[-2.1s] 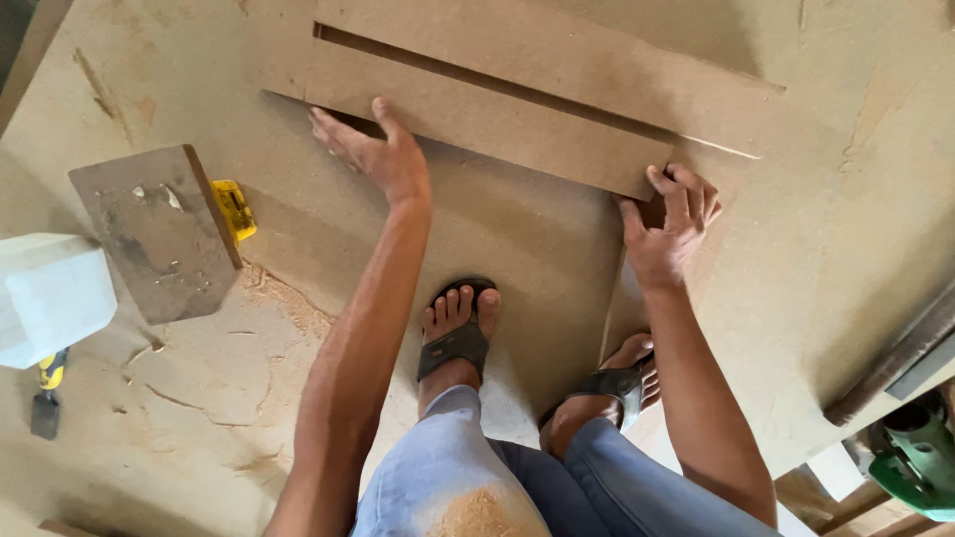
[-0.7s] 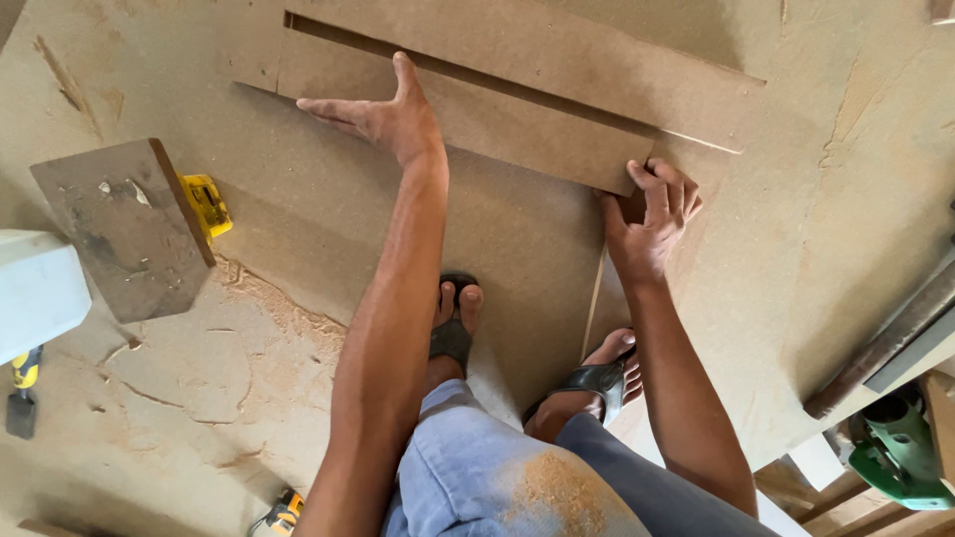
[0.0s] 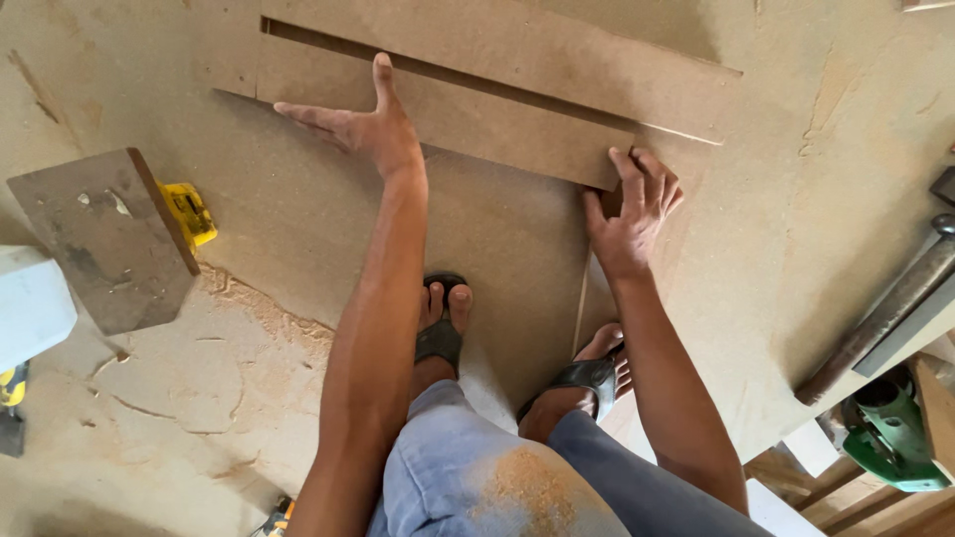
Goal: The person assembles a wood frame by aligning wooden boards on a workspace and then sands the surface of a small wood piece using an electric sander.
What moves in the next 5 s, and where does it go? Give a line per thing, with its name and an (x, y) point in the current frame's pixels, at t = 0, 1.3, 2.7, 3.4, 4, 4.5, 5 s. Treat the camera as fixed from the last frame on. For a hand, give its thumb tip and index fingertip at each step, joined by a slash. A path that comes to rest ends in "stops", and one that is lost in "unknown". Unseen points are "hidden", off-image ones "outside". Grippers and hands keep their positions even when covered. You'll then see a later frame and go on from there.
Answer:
left hand: (388, 60)/(277, 108) (367, 71)/(275, 104) (522, 171)/(533, 134) (326, 119)/(311, 85) (270, 97)/(281, 69) (374, 137)/(363, 63) (558, 170)/(595, 142)
right hand: (585, 191)/(613, 155) (585, 195)/(614, 154) (587, 192)/(614, 152) (587, 196)/(611, 155) (587, 196)/(612, 157) (591, 193)/(617, 153) (589, 196)/(650, 154)

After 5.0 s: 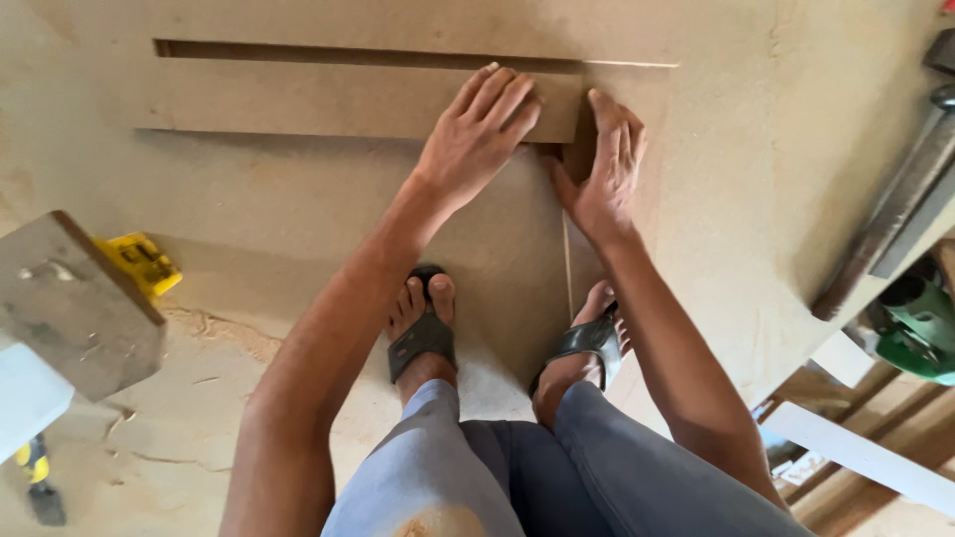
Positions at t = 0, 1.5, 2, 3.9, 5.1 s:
long narrow MDF board: (369, 98) (365, 12) (359, 14) (365, 27) (365, 27)
left hand: (508, 134)/(538, 95) (533, 19)/outside (531, 24)/outside (637, 166)/(645, 166) (651, 242)/(659, 235)
right hand: (546, 154)/(597, 95) (583, 88)/(667, 13) (625, 74)/(658, 42) (755, 318)/(755, 306) (689, 259)/(699, 229)

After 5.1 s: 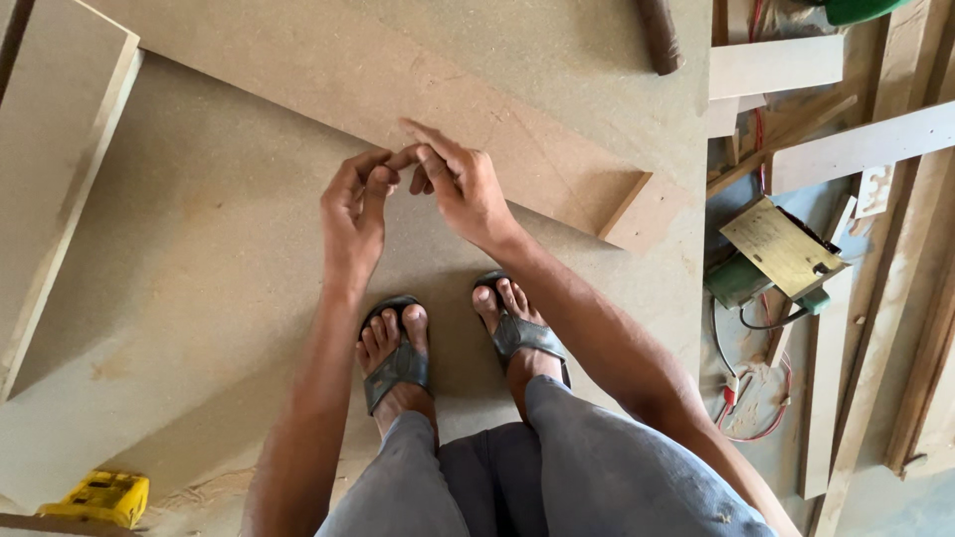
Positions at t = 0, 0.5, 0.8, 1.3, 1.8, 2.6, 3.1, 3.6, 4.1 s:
left hand: (383, 170)/(389, 156) (395, 154)/(397, 142) (386, 147)/(387, 136) (383, 146)/(383, 146) (365, 139)/(375, 156) (347, 129)/(378, 156) (328, 134)/(374, 152) (312, 138)/(376, 149) (351, 141)/(345, 133)
right hand: (421, 156)/(403, 123) (459, 110)/(374, 114) (431, 131)/(373, 107) (402, 144)/(363, 106) (433, 106)/(364, 111) (404, 142)/(349, 160) (389, 163)/(345, 153) (421, 126)/(346, 148) (430, 113)/(344, 139)

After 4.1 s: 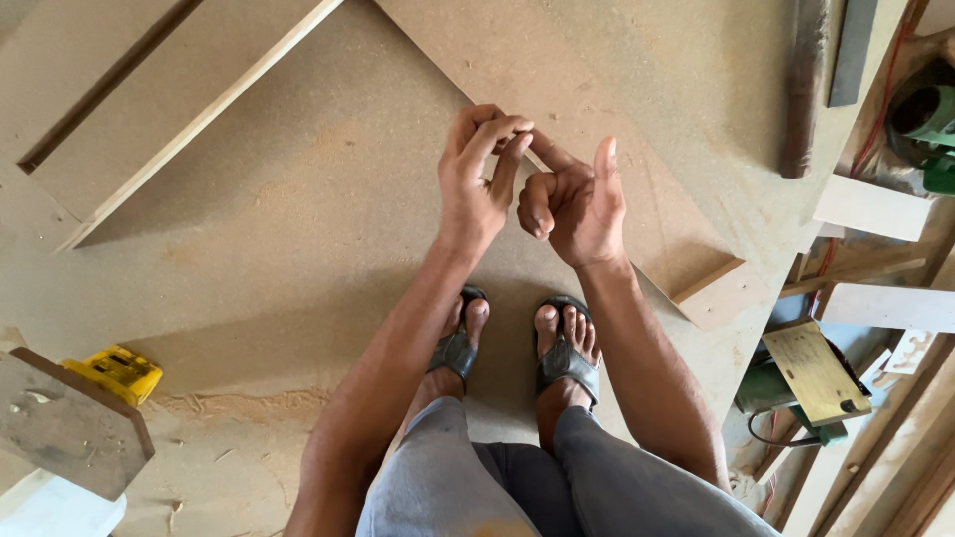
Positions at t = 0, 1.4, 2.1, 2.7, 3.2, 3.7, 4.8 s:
left hand: (526, 136)/(527, 127) (506, 139)/(483, 172) (500, 159)/(492, 141) (371, 240)/(367, 235) outside outside (287, 421)/(271, 415)
right hand: (620, 138)/(514, 132) (533, 158)/(518, 155) (559, 164)/(554, 161) (532, 159)/(590, 70) (272, 141)/(182, 45) (240, 125)/(159, 58) (153, 183)/(94, 181)

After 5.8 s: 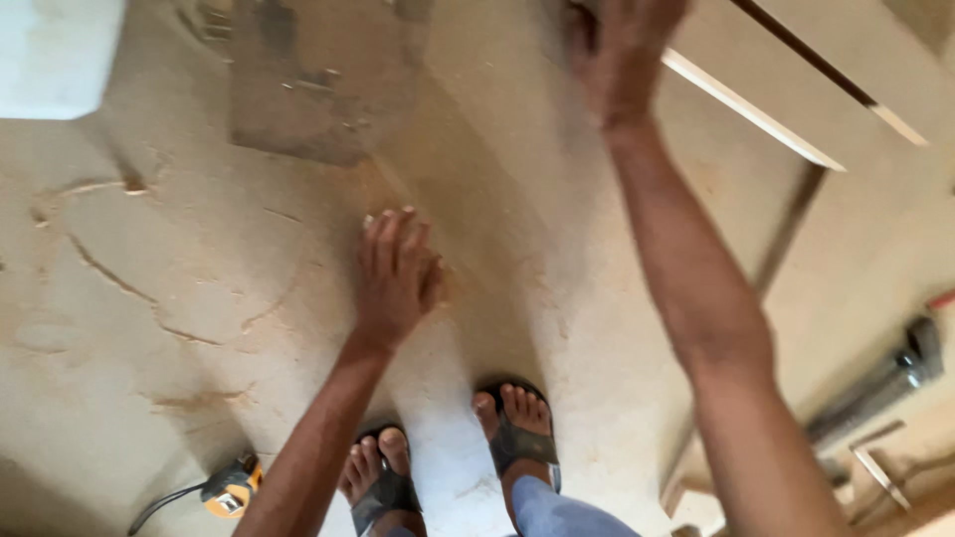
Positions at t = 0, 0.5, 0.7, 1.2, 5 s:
left hand: (438, 257)/(422, 221) (434, 269)/(417, 233) (429, 274)/(408, 238) (427, 276)/(406, 237) (436, 270)/(417, 233)

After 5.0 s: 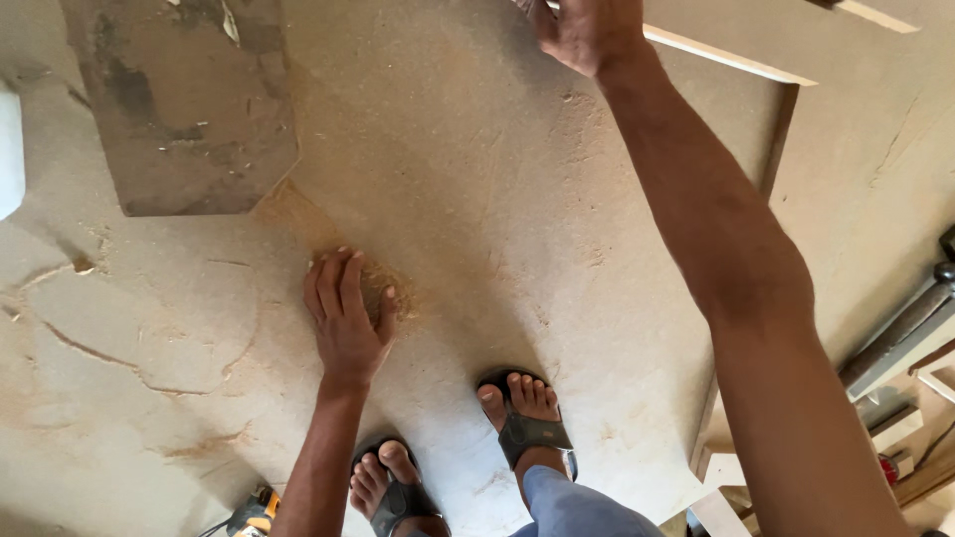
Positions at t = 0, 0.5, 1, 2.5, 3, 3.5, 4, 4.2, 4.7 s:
long narrow MDF board: hidden hidden hidden outside outside outside outside outside (823, 530)
green circular saw with metal base plate: hidden hidden hidden outside outside outside outside outside (784, 499)
left hand: (388, 286)/(358, 255) (389, 286)/(357, 255) (388, 287)/(355, 255) outside outside (804, 524)/(874, 512) (795, 523)/(854, 499) outside/(895, 521) (766, 465)/(823, 439)

